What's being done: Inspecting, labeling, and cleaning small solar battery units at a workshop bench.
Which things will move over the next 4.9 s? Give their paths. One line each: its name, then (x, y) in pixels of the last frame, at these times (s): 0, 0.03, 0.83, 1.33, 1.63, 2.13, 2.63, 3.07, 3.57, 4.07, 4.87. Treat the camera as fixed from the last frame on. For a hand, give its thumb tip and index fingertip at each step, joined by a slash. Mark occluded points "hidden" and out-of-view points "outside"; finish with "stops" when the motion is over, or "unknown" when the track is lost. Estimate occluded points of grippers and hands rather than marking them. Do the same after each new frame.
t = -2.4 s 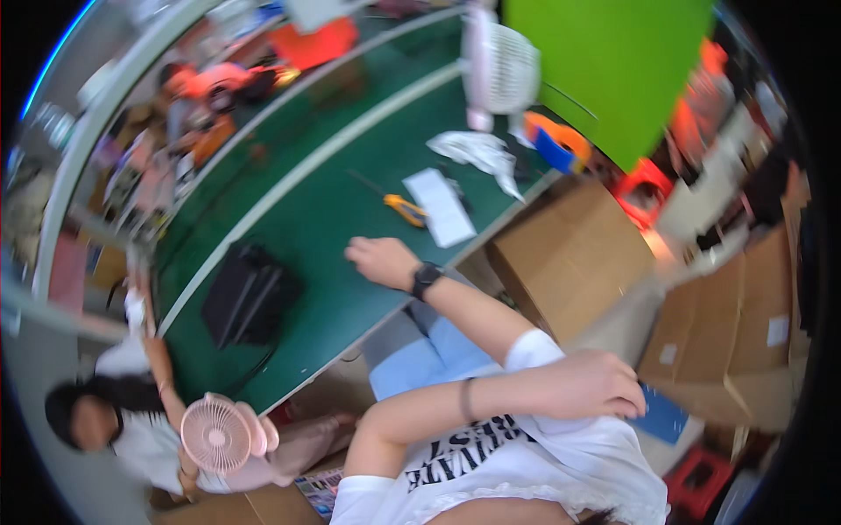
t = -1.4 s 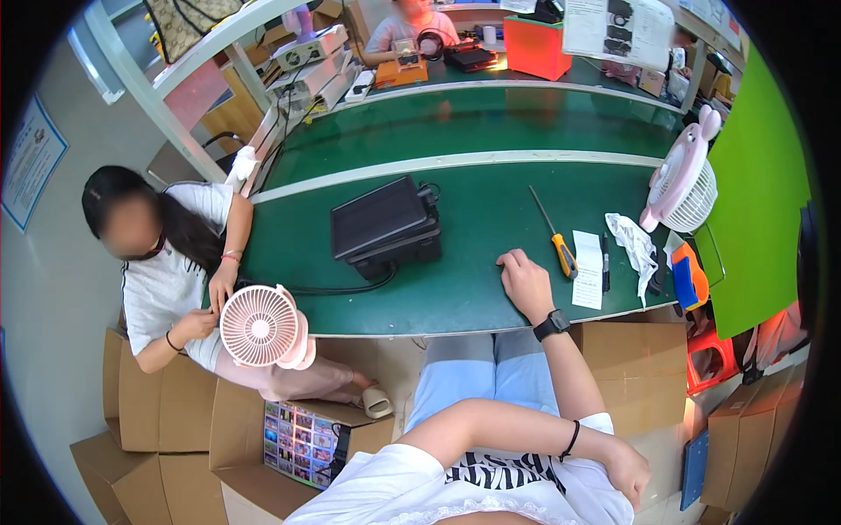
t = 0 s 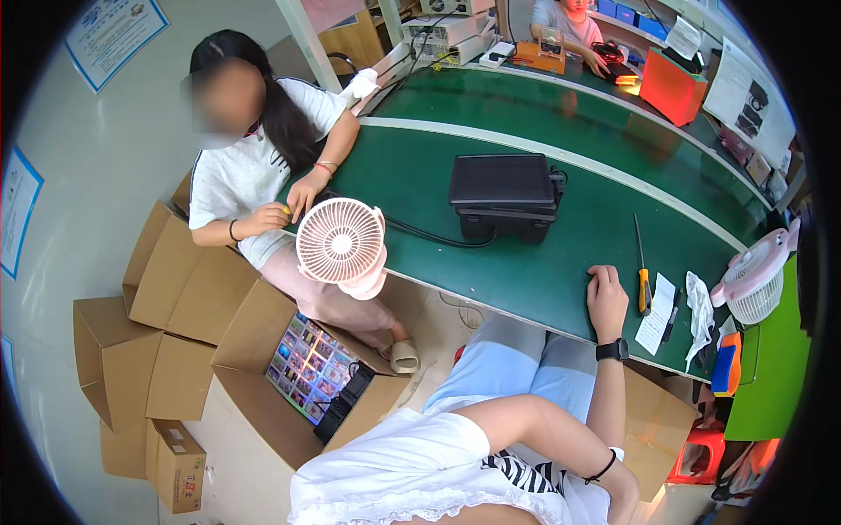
left hand: outside outside (678, 459)/(675, 458) (579, 331)/(582, 327) (460, 315)/(464, 314) (441, 305)/(442, 302) (445, 283)/(446, 280) (434, 288)/(434, 288) (436, 297)/(437, 289) (497, 366)/(491, 363) outside
right hand: (597, 278)/(595, 273) (596, 278)/(594, 272) (591, 278)/(590, 274) (590, 279)/(589, 275) (592, 279)/(590, 273) (593, 280)/(591, 275) (592, 281)/(590, 276) (588, 283)/(586, 276) (586, 283)/(584, 277) (584, 283)/(583, 277) (601, 320)/(598, 317)

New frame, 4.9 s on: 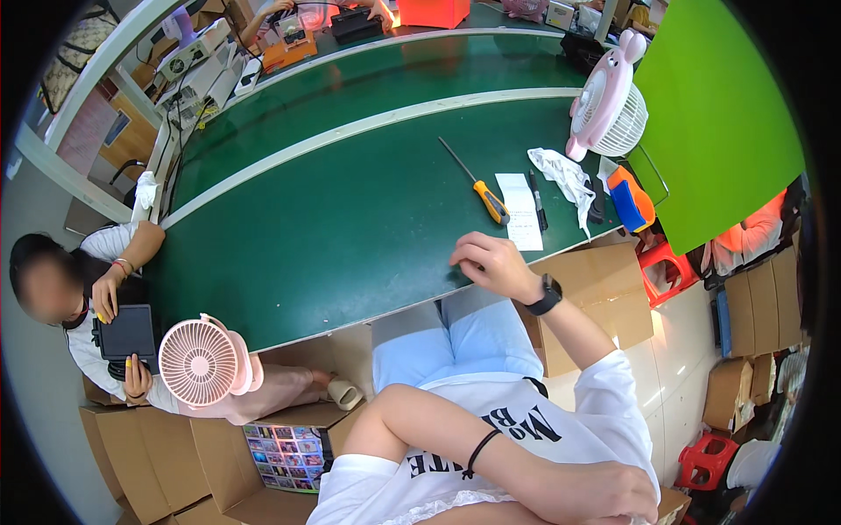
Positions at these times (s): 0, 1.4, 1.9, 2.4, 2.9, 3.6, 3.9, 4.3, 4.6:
black pen: (537, 202) (540, 198) (558, 191) (551, 195) (551, 227) (560, 228) (557, 231) stops
left hand: outside (524, 277)/(524, 243) (521, 276)/(520, 236) (517, 277)/(515, 232) (507, 274)/(519, 244) (505, 269)/(518, 245) (502, 275)/(518, 243) stops
right hand: (465, 260)/(460, 259) (544, 208)/(542, 202) (560, 206)/(553, 192) (558, 199)/(552, 197) (521, 210)/(529, 211) (523, 206)/(536, 217) (519, 207)/(532, 217) (511, 210)/(525, 217) (513, 212)/(525, 218)

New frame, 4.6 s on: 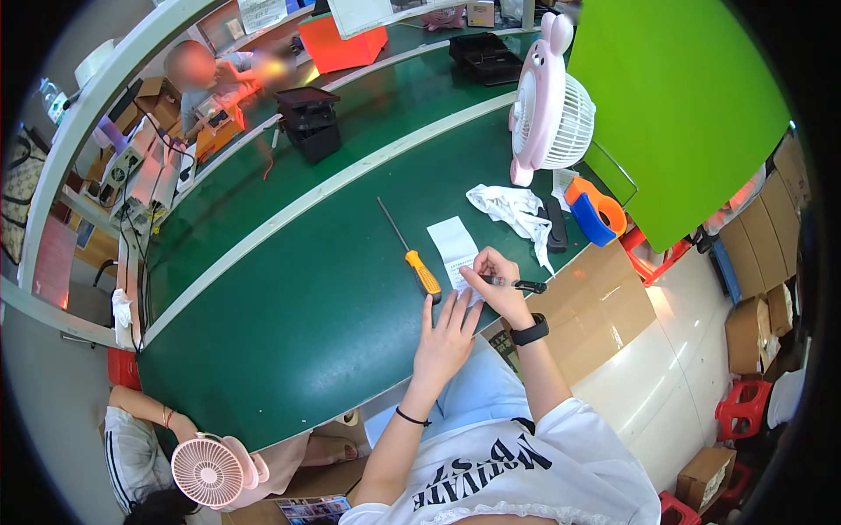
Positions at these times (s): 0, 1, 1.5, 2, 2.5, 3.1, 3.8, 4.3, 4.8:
black pen: (514, 283) (515, 276) (515, 263) (508, 267) (510, 267) (510, 266) (516, 266) stops
right hand: (463, 269)/(478, 272) (469, 265)/(483, 269) (469, 251)/(486, 261) (470, 265)/(486, 274) (472, 266)/(488, 273) (473, 265)/(488, 273) (479, 264)/(493, 271) stops

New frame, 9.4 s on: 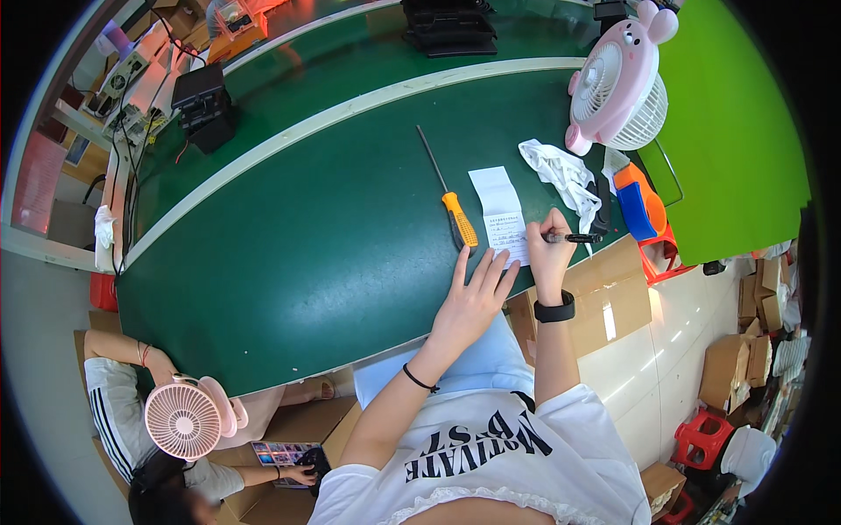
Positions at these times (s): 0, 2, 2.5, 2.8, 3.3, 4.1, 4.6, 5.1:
black pen: (570, 238) (523, 206) stops
black hinged solar battery box: (205, 109) (189, 136) (234, 247) (286, 297) (305, 304) (289, 289) (288, 283) (298, 277)
coiled black cable: hidden hidden hidden hidden hidden (367, 270) (212, 289) (210, 296)
red wire lead with white connector: (183, 150) (150, 174) (151, 292) (246, 435) (246, 435) (246, 435) (246, 435) (281, 397)
left hand: (492, 291)/(513, 261) (215, 156)/(194, 161) (324, 280)/(299, 268) (385, 349)/(372, 343) (299, 294)/(277, 275) (357, 294)/(340, 245) (208, 311)/(176, 307) (340, 355)/(345, 352)
right hand: (533, 222)/(545, 235) (440, 288)/(428, 281) (413, 304)/(405, 273) (412, 280)/(415, 226) (410, 262)/(409, 215) (415, 276)/(414, 226) stops

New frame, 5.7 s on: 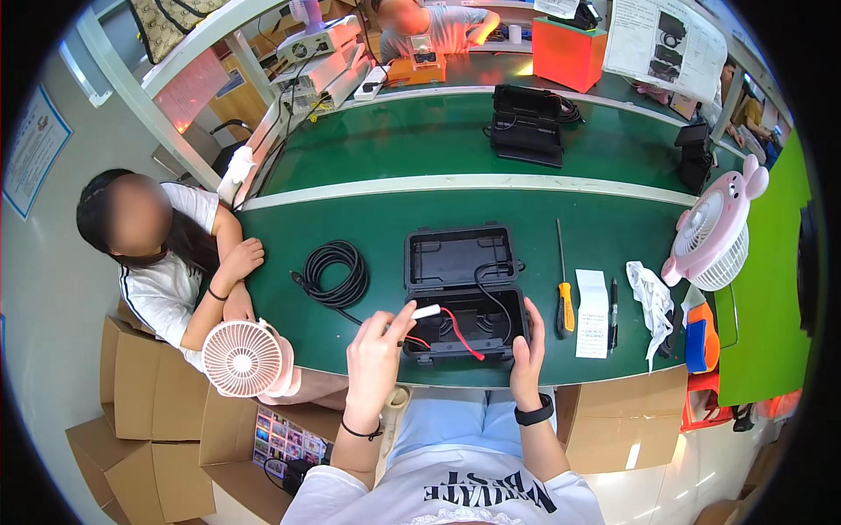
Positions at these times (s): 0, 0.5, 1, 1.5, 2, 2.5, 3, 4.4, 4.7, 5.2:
red wire lead with white connector: (436, 314) (464, 343) (470, 317) (472, 337) (461, 346) (461, 346) (444, 346) (473, 334) (497, 324) (490, 329)
left hand: (412, 327)/(412, 307) (473, 334)/(462, 315) (469, 345)/(458, 344) (470, 352)/(452, 356) (463, 386)/(435, 348) (445, 384)/(447, 356) (449, 375)/(450, 344) (498, 369)/(455, 359) (498, 388)/(489, 346) (504, 376)/(470, 356)
right hand: (515, 335)/(529, 298) (522, 334)/(530, 300) (504, 264)/(517, 234) (525, 295)/(545, 261) (528, 301)/(551, 271) (528, 292)/(553, 258) (527, 289)/(549, 251) (527, 290)/(543, 254) (527, 292)/(545, 254) (528, 294)/(538, 242)

